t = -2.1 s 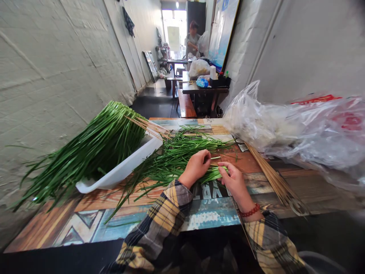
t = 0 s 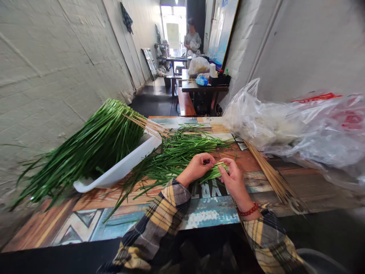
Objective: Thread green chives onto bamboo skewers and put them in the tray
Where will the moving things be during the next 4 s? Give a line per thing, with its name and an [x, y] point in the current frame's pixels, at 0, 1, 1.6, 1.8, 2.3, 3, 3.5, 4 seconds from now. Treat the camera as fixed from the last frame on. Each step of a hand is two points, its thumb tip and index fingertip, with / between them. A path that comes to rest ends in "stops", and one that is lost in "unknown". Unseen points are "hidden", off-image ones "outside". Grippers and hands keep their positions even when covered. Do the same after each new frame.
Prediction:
left hand: [214, 165]/[216, 166] [201, 158]/[202, 158] [198, 158]/[199, 161] [206, 159]/[208, 161] [214, 163]/[216, 164] stops

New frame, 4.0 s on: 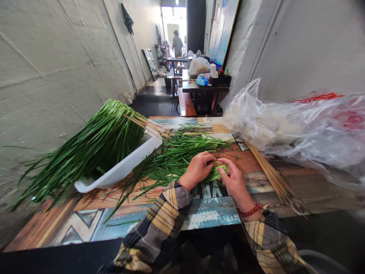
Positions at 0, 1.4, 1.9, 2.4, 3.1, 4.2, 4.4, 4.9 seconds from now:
left hand: [213, 163]/[217, 164] [214, 166]/[219, 168] [204, 154]/[209, 151] [206, 158]/[205, 161] [211, 160]/[213, 162] [213, 160]/[216, 163] stops

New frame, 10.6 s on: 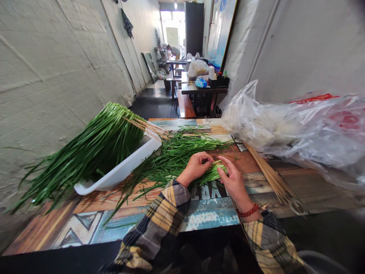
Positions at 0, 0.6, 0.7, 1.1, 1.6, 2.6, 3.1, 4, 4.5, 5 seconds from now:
bamboo skewer threaded with green chives: [213, 173] [214, 172] [214, 172] [216, 171] [212, 164] [213, 167] [213, 169] [214, 174] [211, 177] [213, 172]
left hand: [212, 162]/[215, 164] [213, 164]/[216, 166] [213, 164]/[217, 167] [217, 165]/[218, 169] [212, 157]/[212, 163] [215, 160]/[210, 168] [216, 162]/[208, 170] [214, 166]/[215, 170] [214, 166]/[213, 171] [213, 163]/[214, 168]
right hand: [219, 168]/[219, 157] [220, 167]/[219, 162] [219, 167]/[219, 163] [226, 165]/[219, 162] [217, 169]/[214, 177] [220, 167]/[216, 177] [218, 171]/[217, 182] [224, 164]/[221, 169] [217, 160]/[217, 169] [220, 160]/[216, 166]

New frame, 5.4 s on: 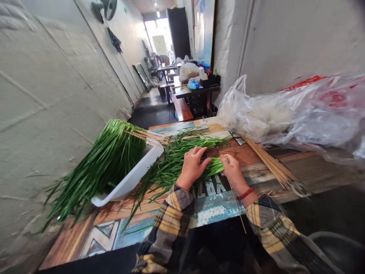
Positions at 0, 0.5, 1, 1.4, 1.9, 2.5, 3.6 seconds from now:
bamboo skewer threaded with green chives: [214, 167] [219, 157] [226, 148] [226, 148] [216, 171] [213, 174] [215, 176]
left hand: [213, 162]/[211, 151] [176, 158]/[181, 152] [160, 169]/[162, 151] [226, 199]/[230, 189] [191, 166]/[193, 161] [195, 153]/[195, 141] [201, 164]/[204, 160]
right hand: [221, 155]/[219, 161] [234, 151]/[232, 155] [243, 150]/[244, 158] [242, 150]/[243, 158] unknown

